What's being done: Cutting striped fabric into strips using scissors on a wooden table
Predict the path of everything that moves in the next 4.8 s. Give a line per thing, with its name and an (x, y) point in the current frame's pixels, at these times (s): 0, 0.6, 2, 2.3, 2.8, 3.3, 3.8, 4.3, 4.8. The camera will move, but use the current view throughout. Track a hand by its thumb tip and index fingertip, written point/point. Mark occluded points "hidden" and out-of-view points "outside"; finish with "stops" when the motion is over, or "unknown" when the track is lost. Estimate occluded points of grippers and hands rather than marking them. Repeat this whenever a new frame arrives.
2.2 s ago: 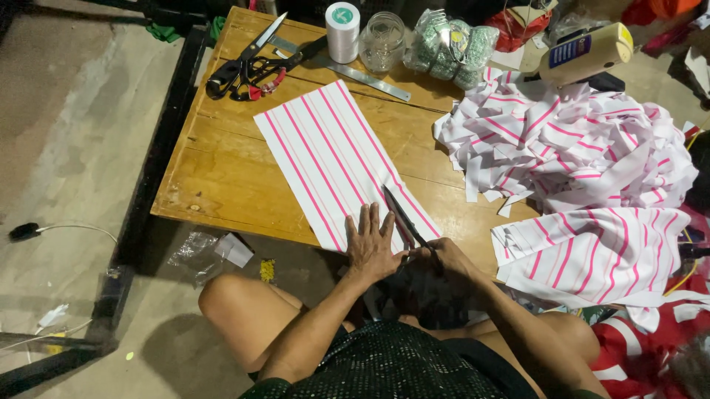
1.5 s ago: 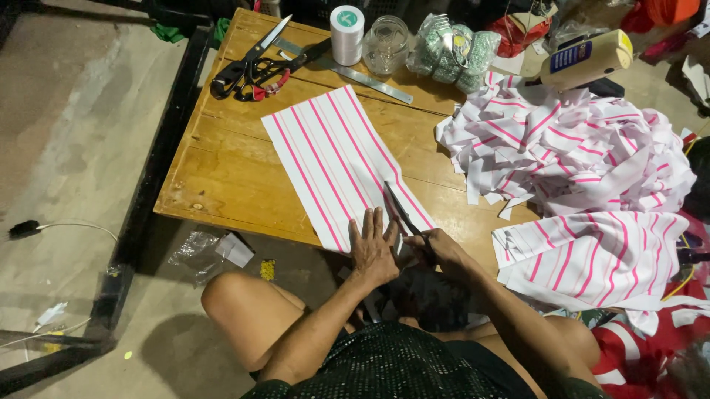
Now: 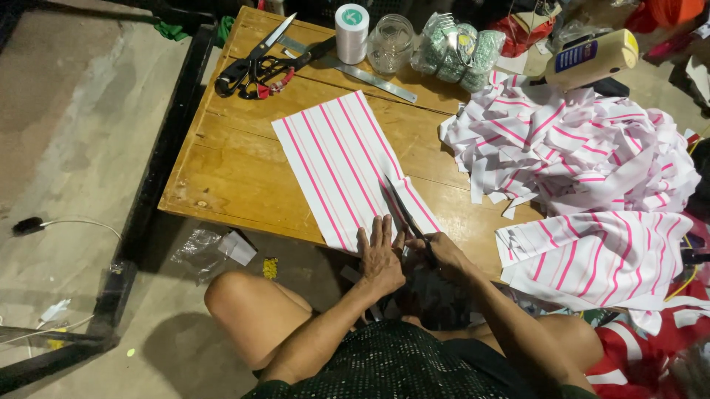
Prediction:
black-handled fabric scissors: (414, 226) (411, 220) (404, 207) (403, 208) (404, 206) (403, 202) (397, 194) (393, 187) (389, 178)
left hand: (401, 274)/(403, 230) (405, 270)/(399, 238) (413, 275)/(402, 262) (414, 272)/(403, 256) (360, 191)/(338, 158) stops
right hand: (405, 241)/(416, 254) (404, 237)/(416, 249) (398, 221)/(410, 231) (398, 221)/(410, 234) (397, 218)/(408, 229) (397, 215)/(408, 226) (391, 209)/(401, 219) (387, 199)/(398, 211) (380, 188)/(393, 201)

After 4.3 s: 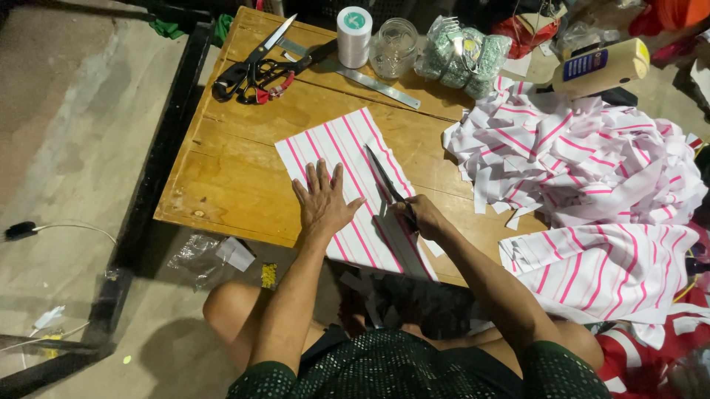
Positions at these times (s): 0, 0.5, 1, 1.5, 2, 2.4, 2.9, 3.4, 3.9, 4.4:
black-handled fabric scissors: (395, 194) (391, 185) (386, 172) (384, 166) (382, 163) (386, 168) (383, 162) (378, 153) stops
left hand: (362, 199)/(338, 165) (363, 199)/(338, 164) (361, 198)/(338, 165) (362, 198)/(339, 163) (363, 198)/(339, 163) (363, 197)/(339, 163) (356, 153)/(341, 123) (354, 146)/(340, 117) stops
right hand: (389, 206)/(400, 219) (382, 196)/(394, 209) (378, 185)/(391, 198) (374, 178)/(387, 191) (372, 173)/(385, 187) (378, 180)/(392, 192) (377, 173)/(389, 185) (369, 164)/(383, 177) stops

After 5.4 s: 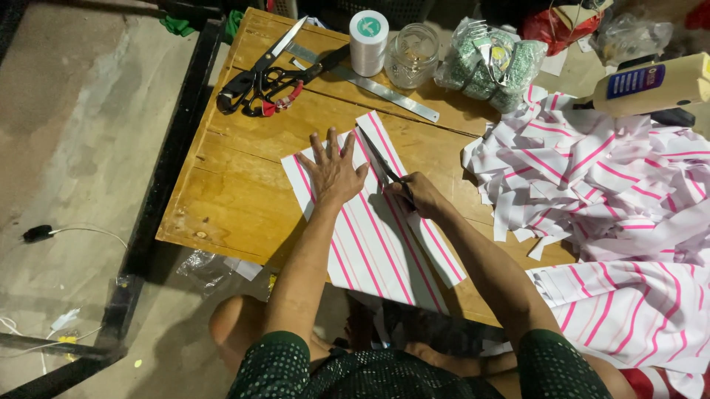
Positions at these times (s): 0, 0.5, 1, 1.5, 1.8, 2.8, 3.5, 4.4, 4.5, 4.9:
black-handled fabric scissors: (392, 175) (396, 238) (382, 239) (371, 233) (378, 236) (453, 262) (469, 321) (464, 311) (464, 310) (457, 299)
pink-striped white fabric panel: (359, 222) (359, 222) (359, 222) (359, 222) (359, 222) (361, 191) (366, 190) (361, 190) stops
pink-striped fabric strip: (413, 195) (413, 195) (419, 210) (686, 194) hidden hidden hidden hidden hidden hidden
left hand: (364, 167)/(351, 136) (353, 147)/(337, 122) (414, 217)/(417, 189) (598, 190)/(623, 165) (393, 169)/(401, 156) (367, 196)/(357, 167) (425, 278)/(424, 279) (423, 281)/(419, 286) stops
right hand: (383, 186)/(397, 198) (410, 269)/(413, 263) (405, 264)/(405, 261) (393, 254)/(396, 256) (398, 255)/(401, 253) (467, 301)/(467, 299) (480, 360)/(490, 361) (464, 344)/(479, 350) (462, 341)/(478, 349) (453, 329)/(469, 337)

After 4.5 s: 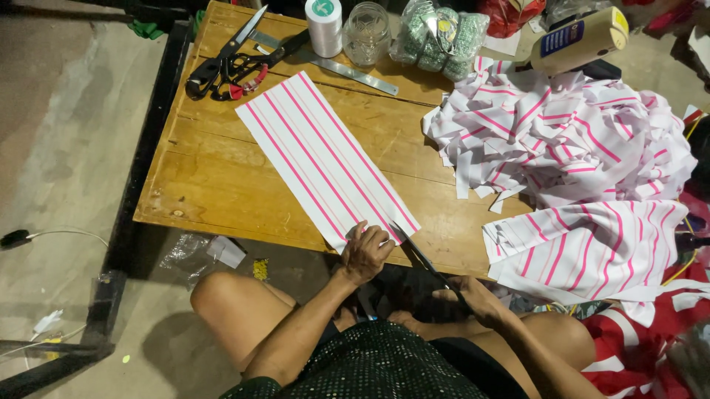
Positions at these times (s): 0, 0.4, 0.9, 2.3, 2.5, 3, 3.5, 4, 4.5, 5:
black-handled fabric scissors: (430, 266) (423, 257) (423, 260) (410, 244) (408, 245) (402, 234) (399, 233) (395, 228) (393, 223) (387, 216)
left hand: (392, 243)/(388, 248) (393, 245)/(389, 248) (393, 245)/(389, 249) (392, 249)/(387, 252) (392, 250)/(388, 253) (391, 252)/(387, 252) (389, 251)/(389, 253) (389, 255)/(387, 258) stops
right hand: (430, 294)/(446, 301) (422, 284)/(438, 291) (422, 286)/(436, 293) (410, 271)/(425, 279) (406, 271)/(420, 278) (399, 260)/(411, 265) (395, 258)/(410, 267) (395, 252)/(405, 260) (390, 241)/(399, 250) (385, 232)/(397, 242)

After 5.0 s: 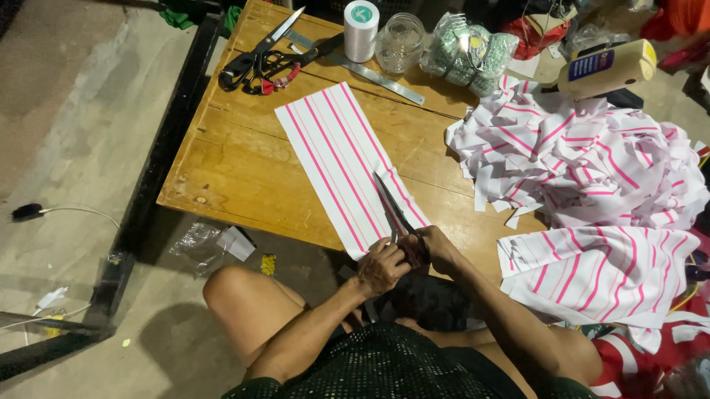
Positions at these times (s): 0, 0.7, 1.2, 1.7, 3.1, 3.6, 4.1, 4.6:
black-handled fabric scissors: (405, 222) (401, 215) (398, 206) (392, 197) (379, 179) (375, 168) (369, 158) (364, 147)
left hand: (406, 264)/(403, 268) (387, 223)/(380, 218) (368, 194)/(342, 159) (369, 195)/(341, 159) (367, 196)/(339, 158) stops
right hand: (402, 238)/(412, 249) (397, 231)/(406, 242) (392, 219)/(404, 232) (386, 210)/(399, 224) (372, 193)/(384, 206) (369, 181)/(382, 193) (365, 170)/(377, 183) (356, 157)/(368, 171)

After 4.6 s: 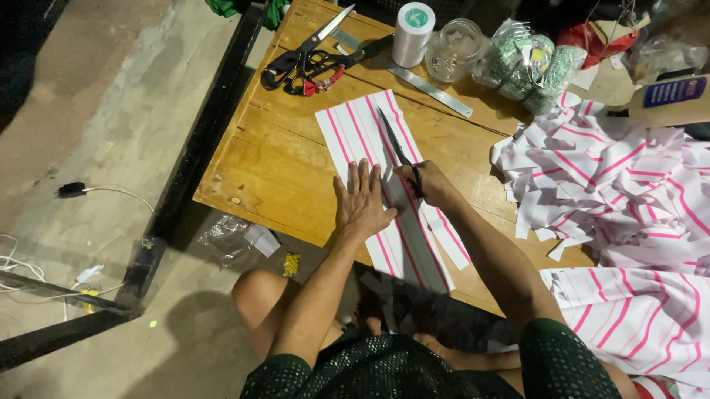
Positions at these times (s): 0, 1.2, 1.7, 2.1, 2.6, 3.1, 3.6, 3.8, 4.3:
black-handled fabric scissors: (403, 157) (393, 136) (405, 139) (400, 226) (390, 225) (377, 214) (403, 214) (415, 215) (453, 253)
pink-striped white fabric panel: (383, 192) (383, 192) (383, 192) (383, 192) (383, 192) (383, 192) (383, 192) (397, 191) (394, 177)
pink-striped fabric strip: hidden (423, 181) (423, 181) (423, 181) (421, 176) (651, 158) hidden hidden hidden
left hand: (397, 211)/(377, 167) (397, 208)/(377, 173) (392, 208)/(375, 168) (373, 186)/(366, 164) (422, 182)/(416, 164) (623, 161)/(633, 142) (394, 143)/(401, 130) (376, 171)/(365, 145) (373, 149)/(359, 125)
right hand: (393, 167)/(404, 182) (385, 144)/(396, 158) (396, 158)/(403, 168) (414, 254)/(415, 245) (408, 244)/(408, 245) (391, 242)/(396, 246) (420, 239)/(421, 237) (430, 248)/(433, 241) (459, 292)/(463, 288)

